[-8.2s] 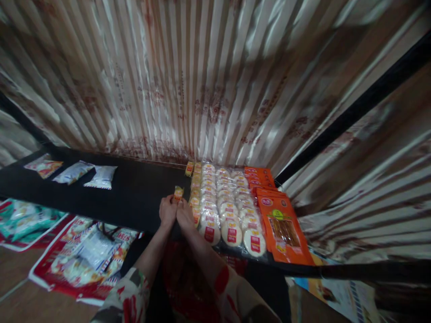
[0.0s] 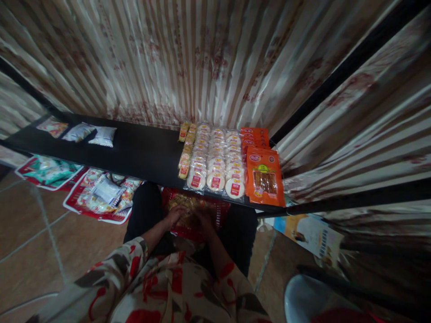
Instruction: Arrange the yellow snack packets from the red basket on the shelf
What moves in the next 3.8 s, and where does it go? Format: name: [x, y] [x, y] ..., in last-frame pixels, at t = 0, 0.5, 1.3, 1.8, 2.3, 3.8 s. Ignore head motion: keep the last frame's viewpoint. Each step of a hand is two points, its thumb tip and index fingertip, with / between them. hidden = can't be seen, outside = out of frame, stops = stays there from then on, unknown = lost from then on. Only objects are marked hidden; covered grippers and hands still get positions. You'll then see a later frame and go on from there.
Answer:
yellow snack packet with red label: hidden hidden [188, 215] [189, 215] [188, 213] [168, 186]

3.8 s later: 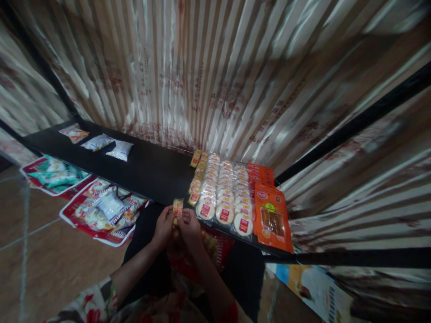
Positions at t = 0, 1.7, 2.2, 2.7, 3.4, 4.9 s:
yellow snack packet with red label: [178, 212] [190, 167] [191, 166] [192, 163] stops
left hand: [175, 211]/[176, 208] [187, 173]/[187, 168] [189, 172]/[189, 170] [188, 169]/[189, 166] stops
right hand: [179, 216]/[181, 212] [186, 171]/[185, 169] [185, 170]/[184, 169] [184, 167]/[183, 168] [187, 167]/[188, 169] [187, 167]/[188, 166]

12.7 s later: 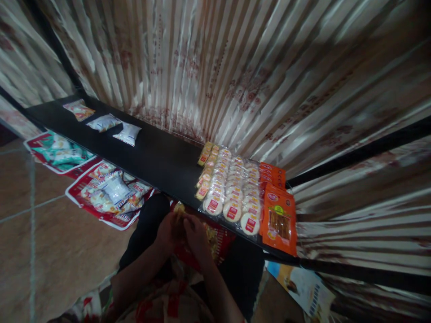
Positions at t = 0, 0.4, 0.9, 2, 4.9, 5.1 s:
yellow snack packet with red label: [178, 213] [180, 213] [183, 207] [186, 194] [199, 163] [199, 163]
left hand: [178, 214]/[181, 215] [176, 213]/[179, 212] [178, 211]/[180, 208] [180, 197]/[181, 193] [196, 164]/[199, 164] [197, 166]/[199, 164]
right hand: [187, 220]/[182, 216] [187, 216]/[183, 215] [183, 212]/[181, 213] [184, 200]/[184, 194] [197, 163]/[204, 154] [196, 165]/[203, 156]

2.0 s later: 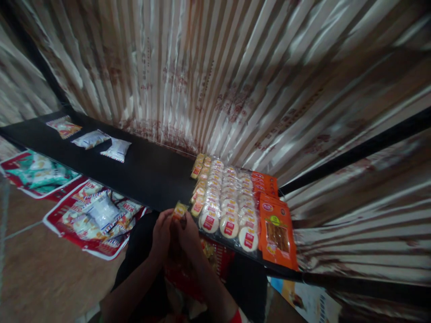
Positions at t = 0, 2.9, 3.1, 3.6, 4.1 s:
yellow snack packet with red label: [179, 213] [192, 176] [192, 177] [192, 176] hidden
left hand: [173, 216]/[174, 212] [189, 178]/[192, 177] [190, 180]/[192, 177] [187, 180]/[190, 174] [189, 176]/[192, 174]
right hand: [178, 220]/[177, 212] [190, 177]/[197, 167] [189, 179]/[195, 169] [188, 180]/[193, 171] [189, 180]/[192, 172]

